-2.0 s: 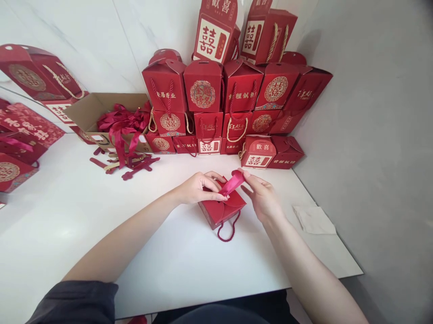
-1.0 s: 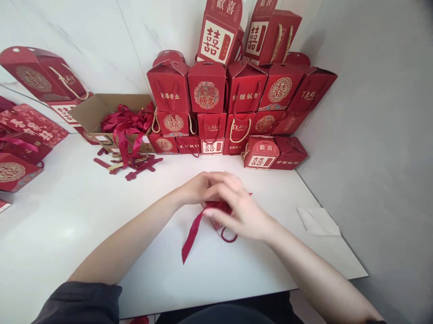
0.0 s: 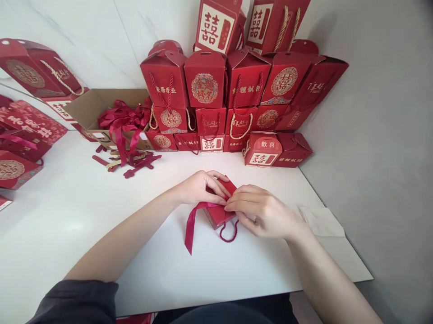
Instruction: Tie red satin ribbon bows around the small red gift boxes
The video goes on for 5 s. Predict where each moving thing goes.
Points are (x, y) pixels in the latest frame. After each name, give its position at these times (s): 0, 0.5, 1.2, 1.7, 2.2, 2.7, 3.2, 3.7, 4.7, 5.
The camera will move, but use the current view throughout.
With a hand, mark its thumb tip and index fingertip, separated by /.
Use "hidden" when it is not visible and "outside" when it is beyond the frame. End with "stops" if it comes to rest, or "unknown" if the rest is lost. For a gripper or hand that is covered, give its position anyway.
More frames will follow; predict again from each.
red satin ribbon: (208, 205) (224, 201) (226, 199) (227, 199) (227, 198) (227, 198) (227, 197) (230, 189) (224, 194) (221, 194)
left hand: (225, 204)/(228, 203) (223, 199)/(226, 203) (220, 189)/(224, 190) (221, 189)/(223, 190) (221, 189)/(223, 190) (222, 188)/(224, 189) (222, 188)/(223, 190) (221, 190)/(222, 192) (220, 195)/(214, 190) (213, 197)/(203, 203)
right hand: (238, 211)/(226, 213) (234, 187)/(222, 176) (232, 188)/(228, 187) (235, 189)/(228, 181) (241, 188)/(235, 180) (237, 189)/(230, 180) (239, 186)/(235, 186) (271, 176)/(266, 175) (238, 194)/(245, 203) (240, 194)/(247, 202)

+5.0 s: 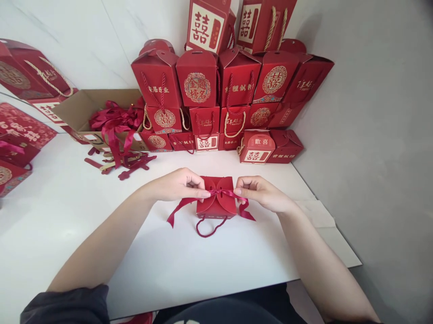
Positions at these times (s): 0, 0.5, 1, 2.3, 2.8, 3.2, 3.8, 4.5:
small red gift box with cord handles: (216, 198) (217, 201) (215, 203) (207, 208) (207, 208) (208, 210) stops
red satin ribbon: (217, 192) (217, 196) (215, 198) (209, 201) (208, 201) (209, 201) (211, 200) (213, 197)
left hand: (210, 195)/(199, 202) (199, 202)/(192, 205) (186, 209)/(187, 206) (185, 213)/(191, 209) (187, 208)/(184, 209) (187, 210)/(187, 207) (210, 202)/(214, 198) (214, 202)/(215, 201)
right hand: (235, 191)/(242, 199) (238, 194)/(241, 203) (237, 198)/(238, 205) (236, 198)/(238, 206) (235, 202)/(238, 207) (234, 201)/(237, 206) (236, 206)/(229, 207) (220, 193)/(215, 193)

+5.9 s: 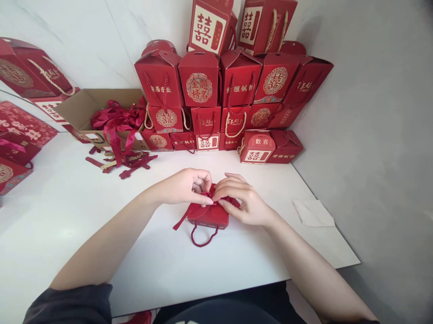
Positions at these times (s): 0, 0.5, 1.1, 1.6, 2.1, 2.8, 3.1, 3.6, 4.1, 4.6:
small red gift box with cord handles: (209, 210) (213, 208) (212, 206) (212, 203) (210, 202) (213, 198) stops
left hand: (214, 203)/(208, 194) (209, 193)/(214, 193) (209, 189)/(208, 192) (212, 190)/(204, 195) (200, 190)/(190, 195) (192, 191)/(202, 199) (193, 187)/(203, 190) (200, 191)/(202, 194) (197, 187)/(207, 188) (198, 182)/(202, 185)
right hand: (221, 201)/(215, 203) (218, 199)/(216, 201) (219, 194)/(214, 192) (220, 193)/(216, 193) (231, 191)/(230, 192) (229, 190)/(224, 190) (231, 190)/(226, 189) stops

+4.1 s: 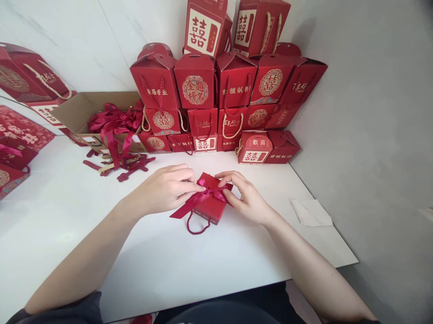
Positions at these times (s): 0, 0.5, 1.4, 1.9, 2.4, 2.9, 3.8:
left hand: (194, 189)/(204, 190) (195, 185)/(199, 187) (207, 201)/(199, 198) (208, 202)/(205, 193) (208, 194)/(202, 195) (202, 183)/(193, 196) (209, 186)/(207, 186)
right hand: (228, 191)/(220, 190) (230, 193)/(223, 190) (218, 196)/(222, 199) (221, 186)/(223, 196) (225, 182)/(229, 194) (227, 183)/(230, 195) (227, 208)/(233, 222)

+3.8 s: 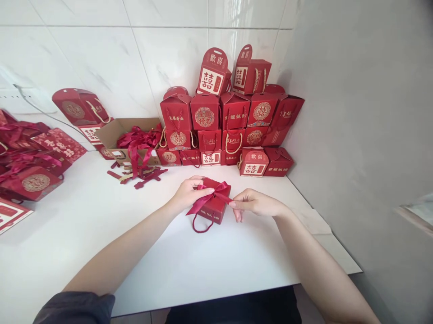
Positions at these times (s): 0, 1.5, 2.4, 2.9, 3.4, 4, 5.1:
small red gift box with cord handles: (212, 201) (214, 210) (215, 206) (218, 206) (216, 205) (213, 206) (211, 204)
red satin ribbon: (214, 193) (216, 202) (217, 200) (219, 201) (215, 200) (214, 200) (212, 198)
left hand: (215, 189)/(213, 191) (217, 206)/(207, 204) (214, 200)/(204, 198) (220, 201)/(216, 201) (212, 201)/(208, 193) (210, 191)/(204, 201) (211, 207)/(205, 203)
right hand: (229, 205)/(235, 220) (223, 190)/(224, 198) (225, 190)/(232, 201) (224, 179)/(225, 195) (230, 178)/(224, 181) (224, 197)/(224, 193) (218, 190)/(226, 197)

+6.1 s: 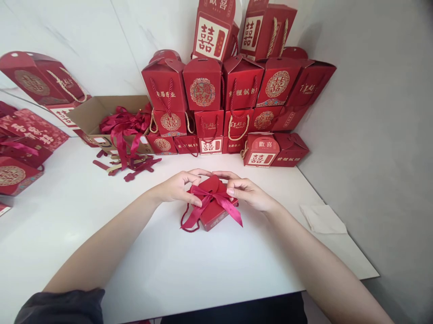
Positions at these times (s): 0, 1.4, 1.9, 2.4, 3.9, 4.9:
small red gift box with cord handles: (211, 203) (213, 204) (211, 207) (209, 210) (213, 218) (214, 215)
red satin ribbon: (211, 195) (214, 196) (210, 198) (209, 202) (216, 213) (216, 207)
left hand: (204, 207)/(192, 197) (214, 194)/(196, 199) (210, 186)/(202, 196) (210, 198)/(194, 199) (213, 230)/(202, 213) (217, 199)/(193, 200)
right hand: (228, 190)/(234, 202) (234, 213)/(239, 227) (233, 224)/(235, 235) (220, 214)/(219, 215) (229, 211)/(231, 216) (227, 203)/(236, 216)

